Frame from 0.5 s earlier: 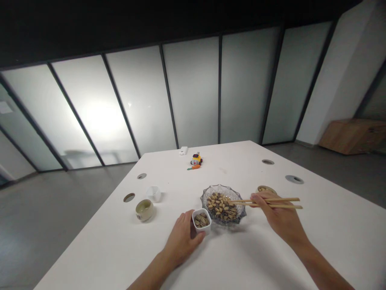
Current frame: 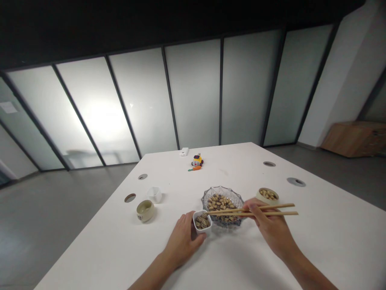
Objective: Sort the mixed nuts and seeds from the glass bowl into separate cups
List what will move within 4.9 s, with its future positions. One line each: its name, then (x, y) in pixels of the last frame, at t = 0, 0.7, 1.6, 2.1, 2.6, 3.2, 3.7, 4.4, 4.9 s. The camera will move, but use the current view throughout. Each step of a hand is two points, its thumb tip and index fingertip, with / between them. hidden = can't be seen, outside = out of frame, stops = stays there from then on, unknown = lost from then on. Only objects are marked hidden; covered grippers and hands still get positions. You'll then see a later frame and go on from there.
pair of wooden chopsticks: (253, 212) (253, 197) (260, 202) (269, 201) (269, 204) (259, 207) (267, 206) (262, 207) (256, 208)
right hand: (249, 201)/(243, 209) (242, 188)/(241, 194) (246, 197)/(249, 206) (255, 192)/(253, 199) (252, 196)/(251, 203) (244, 200)/(245, 208) (249, 198)/(247, 204) (248, 201)/(248, 209) (243, 203)/(242, 210)

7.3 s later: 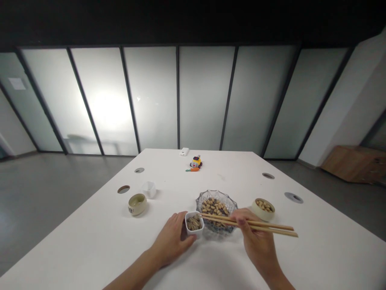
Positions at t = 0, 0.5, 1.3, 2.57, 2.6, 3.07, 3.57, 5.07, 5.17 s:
pair of wooden chopsticks: (249, 224) (243, 219) (250, 217) (251, 215) (251, 216) (243, 216) (255, 213) (252, 216) (251, 217)
right hand: (238, 214)/(231, 221) (233, 211)/(232, 221) (242, 208)/(238, 216) (240, 209)/(237, 216) (239, 210)/(237, 218) (233, 210)/(231, 220) (242, 206)/(241, 214) (238, 211)/(238, 219) (237, 212)/(236, 220)

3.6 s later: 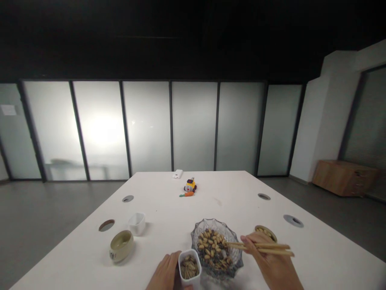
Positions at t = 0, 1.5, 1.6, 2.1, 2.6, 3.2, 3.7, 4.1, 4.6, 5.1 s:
pair of wooden chopsticks: (258, 247) (254, 252) (253, 253) (260, 252) (263, 250) (255, 251) (256, 257) (260, 252) (254, 254) (256, 260)
right hand: (242, 239)/(242, 249) (238, 245)/(239, 256) (237, 247)/(238, 258) (241, 243)/(240, 251) (245, 241)/(245, 249) (238, 242)/(240, 253) (241, 246)/(238, 254) (245, 243)/(248, 255) (238, 244)/(244, 260) (241, 247)/(236, 258)

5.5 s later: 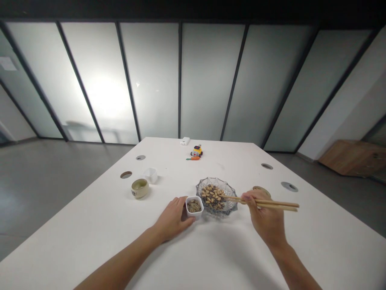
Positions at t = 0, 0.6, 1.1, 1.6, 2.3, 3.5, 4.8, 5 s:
pair of wooden chopsticks: (259, 201) (246, 203) (264, 207) (250, 202) (251, 203) (244, 204) (246, 202) (241, 204)
right hand: (244, 194)/(240, 201) (234, 196)/(234, 206) (246, 195)/(240, 200) (239, 195)/(238, 203) (237, 197)/(236, 204) (231, 196)/(230, 205) (234, 194)/(233, 203) (232, 197)/(231, 206)

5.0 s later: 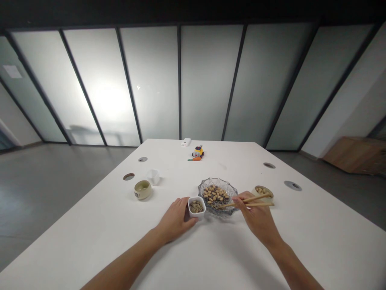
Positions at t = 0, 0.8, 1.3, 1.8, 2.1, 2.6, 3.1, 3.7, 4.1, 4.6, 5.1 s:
pair of wooden chopsticks: (244, 204) (247, 204) (251, 204) (254, 203) (244, 204) (244, 204) (243, 205) (244, 205) (254, 203) (253, 205) (242, 207)

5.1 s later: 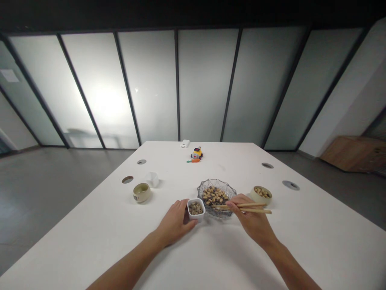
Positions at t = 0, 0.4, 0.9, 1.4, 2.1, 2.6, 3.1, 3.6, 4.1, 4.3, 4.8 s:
pair of wooden chopsticks: (241, 208) (244, 205) (248, 204) (258, 205) (246, 204) (243, 205) (252, 205) (241, 207) (247, 206) (241, 206) (245, 207)
right hand: (228, 201)/(226, 208) (232, 198)/(230, 205) (234, 198)/(232, 202) (243, 198)/(238, 205) (232, 198)/(229, 204) (231, 198)/(228, 204) (240, 197)/(232, 202) (232, 200)/(231, 211) (234, 199)/(233, 208) (231, 201)/(231, 210) (231, 200)/(229, 208)

